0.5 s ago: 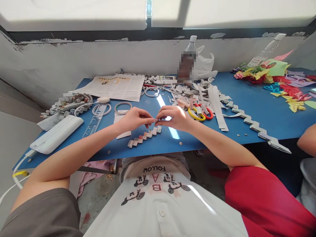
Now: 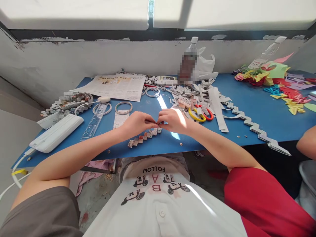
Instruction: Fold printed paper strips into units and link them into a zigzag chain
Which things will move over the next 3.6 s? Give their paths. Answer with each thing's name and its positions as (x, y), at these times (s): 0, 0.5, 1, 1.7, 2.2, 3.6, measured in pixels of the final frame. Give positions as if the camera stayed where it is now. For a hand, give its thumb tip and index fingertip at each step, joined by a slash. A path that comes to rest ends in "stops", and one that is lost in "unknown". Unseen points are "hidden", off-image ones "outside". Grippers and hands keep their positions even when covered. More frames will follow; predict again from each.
folded printed paper strip: (157, 123) (157, 116) (156, 109) (165, 122) (159, 129) (157, 120)
left hand: (158, 125)/(155, 127) (157, 118)/(155, 119) (159, 118)/(160, 111) (163, 126)/(155, 134) (161, 131)/(157, 138) (159, 122)/(158, 126)
right hand: (156, 125)/(158, 127) (156, 118)/(158, 118) (160, 112)/(160, 113) (166, 126)/(162, 124) (161, 132)/(162, 132) (158, 120)/(163, 123)

